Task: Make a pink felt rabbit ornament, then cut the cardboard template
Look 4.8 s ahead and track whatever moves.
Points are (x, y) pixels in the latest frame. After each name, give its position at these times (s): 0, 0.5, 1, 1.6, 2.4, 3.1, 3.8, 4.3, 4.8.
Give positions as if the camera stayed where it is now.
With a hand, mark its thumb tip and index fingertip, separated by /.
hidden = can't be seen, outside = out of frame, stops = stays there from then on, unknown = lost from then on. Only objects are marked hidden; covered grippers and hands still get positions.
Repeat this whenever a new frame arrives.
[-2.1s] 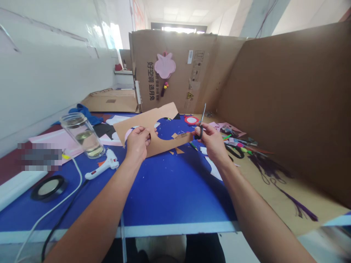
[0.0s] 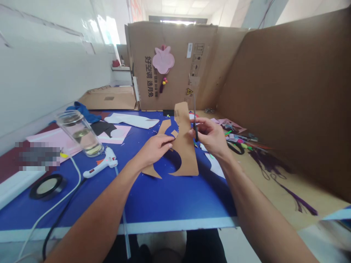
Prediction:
brown cardboard template with round cutouts: (180, 144) (156, 128) (151, 123) (152, 122) (156, 127) (158, 128) stops
small black-handled scissors: (196, 126) (206, 119) (183, 132) (177, 137) (179, 134) (182, 132) stops
left hand: (172, 146)/(177, 142) (158, 131)/(156, 134) (155, 128)/(148, 128) (157, 128)/(150, 129) (161, 130)/(154, 132) (163, 131)/(156, 133) (164, 132)/(158, 134) (164, 133)/(158, 135) (163, 131)/(155, 133)
right hand: (187, 132)/(189, 124) (199, 120)/(199, 117) (180, 134)/(176, 132) (173, 138)/(170, 138) (175, 134)/(173, 134) (177, 132)/(175, 133) (180, 130)/(177, 132) stops

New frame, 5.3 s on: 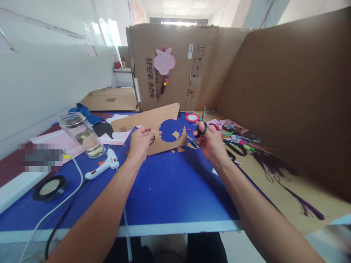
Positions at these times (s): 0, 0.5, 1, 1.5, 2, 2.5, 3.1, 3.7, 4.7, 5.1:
brown cardboard template with round cutouts: (154, 129) (149, 125) (148, 125) (151, 124) (155, 129) (155, 129) (154, 130) (157, 135) (160, 138) (155, 135)
small black-handled scissors: (202, 126) (185, 143) (192, 139) (196, 127) (189, 132) (184, 133) (182, 132) (188, 133) (193, 137) (195, 145)
left hand: (158, 131)/(152, 132) (152, 127)/(147, 129) (150, 127)/(147, 129) (153, 129)/(150, 132) (157, 131)/(154, 134) unknown
right hand: (198, 122)/(197, 126) (179, 140)/(181, 141) (187, 135)/(189, 134) (188, 130)/(192, 127) (181, 137)/(186, 129) (179, 138)/(182, 133) (177, 137)/(178, 133) (182, 139)/(185, 134) (190, 137)/(191, 133) (196, 154)/(192, 149)

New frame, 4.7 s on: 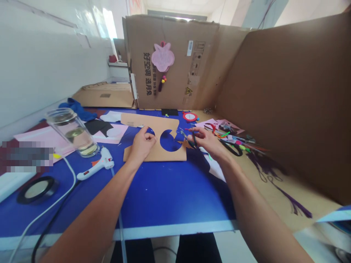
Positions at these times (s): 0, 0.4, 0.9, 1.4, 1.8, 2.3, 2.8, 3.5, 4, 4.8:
brown cardboard template with round cutouts: (157, 137) (152, 134) (151, 133) (152, 133) (152, 134) (153, 134) (153, 133) (160, 134) (169, 136) (170, 150)
small black-handled scissors: (190, 137) (191, 145) (193, 147) (189, 150) (189, 149) (190, 148) (189, 152) hidden hidden (184, 155)
left hand: (156, 139)/(154, 131) (151, 136)/(146, 134) (150, 136)/(145, 133) (151, 136)/(146, 134) (151, 136)/(146, 134) (151, 136)/(146, 134) (151, 136)/(146, 134) (158, 137)/(155, 137) (165, 141)/(167, 138) (158, 139)/(161, 137)
right hand: (188, 137)/(188, 132) (194, 155)/(189, 149) (195, 156)/(191, 151) (191, 159)/(186, 155) (190, 159)/(186, 154) (190, 156)/(186, 153) (187, 159)/(184, 155) (180, 137)/(178, 135) (171, 148)/(168, 147) (178, 146)/(174, 143)

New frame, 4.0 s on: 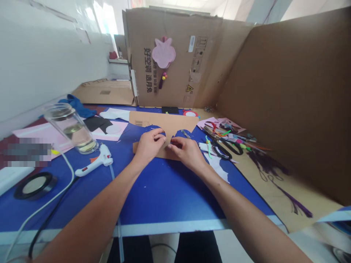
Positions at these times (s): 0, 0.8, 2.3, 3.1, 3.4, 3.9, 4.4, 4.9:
brown cardboard template with round cutouts: (168, 134) (170, 147) (171, 146) (170, 143) (173, 136) (174, 129) (173, 126) (169, 127)
left hand: (164, 138)/(166, 135) (157, 136)/(160, 134) (170, 155)/(171, 149) (170, 155)/(171, 150) (165, 141)/(169, 138) (166, 140)/(165, 139) (166, 137)/(164, 134) (161, 132)/(162, 129)
right hand: (170, 146)/(168, 145) (177, 144)/(173, 141) (195, 131)/(195, 127) (185, 133)/(187, 130) (193, 126)/(196, 128) (198, 122)/(202, 124) (196, 123)/(202, 124) (191, 127)/(197, 126)

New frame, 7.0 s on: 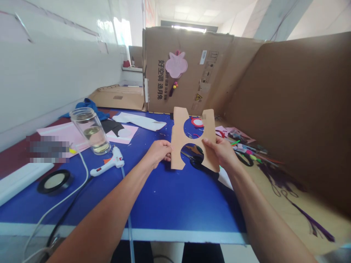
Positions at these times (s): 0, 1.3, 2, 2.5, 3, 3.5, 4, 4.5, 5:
brown cardboard template with round cutouts: (192, 141) (188, 145) (185, 149) (181, 160) (176, 161) (176, 157) (176, 156) (171, 166) (171, 157)
left hand: (176, 150)/(173, 150) (173, 143)/(176, 144) (170, 140)/(172, 141) (167, 141)/(165, 138) (159, 138)/(153, 127) (173, 147)/(175, 142) (178, 152)/(176, 143) (174, 142)/(172, 145) (174, 142)/(171, 144)
right hand: (202, 140)/(203, 139) (198, 142)/(198, 141) (194, 146)/(194, 145) (187, 154)/(189, 155) (184, 153)/(184, 150) (186, 150)/(186, 148) (184, 151)/(185, 151) (180, 158)/(185, 159) (184, 152)/(187, 153)

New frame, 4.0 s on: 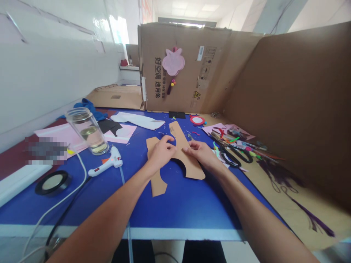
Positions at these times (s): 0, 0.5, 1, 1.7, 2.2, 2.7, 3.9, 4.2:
brown cardboard template with round cutouts: (174, 155) (170, 164) (170, 156) (167, 149) (164, 144) (163, 143) (165, 144) (167, 148)
left hand: (176, 150)/(174, 141) (172, 141)/(170, 144) (172, 140)/(169, 143) (170, 142)/(171, 145) (166, 136)/(166, 138) (167, 134)/(165, 138) (168, 137)/(167, 140) (172, 139)/(170, 141)
right hand: (182, 149)/(183, 149) (178, 156)/(183, 157) (182, 151)/(186, 151) (188, 145)/(191, 143) (202, 143)/(198, 141) (196, 152)/(195, 151) (195, 141)/(194, 137) (187, 140)/(188, 142)

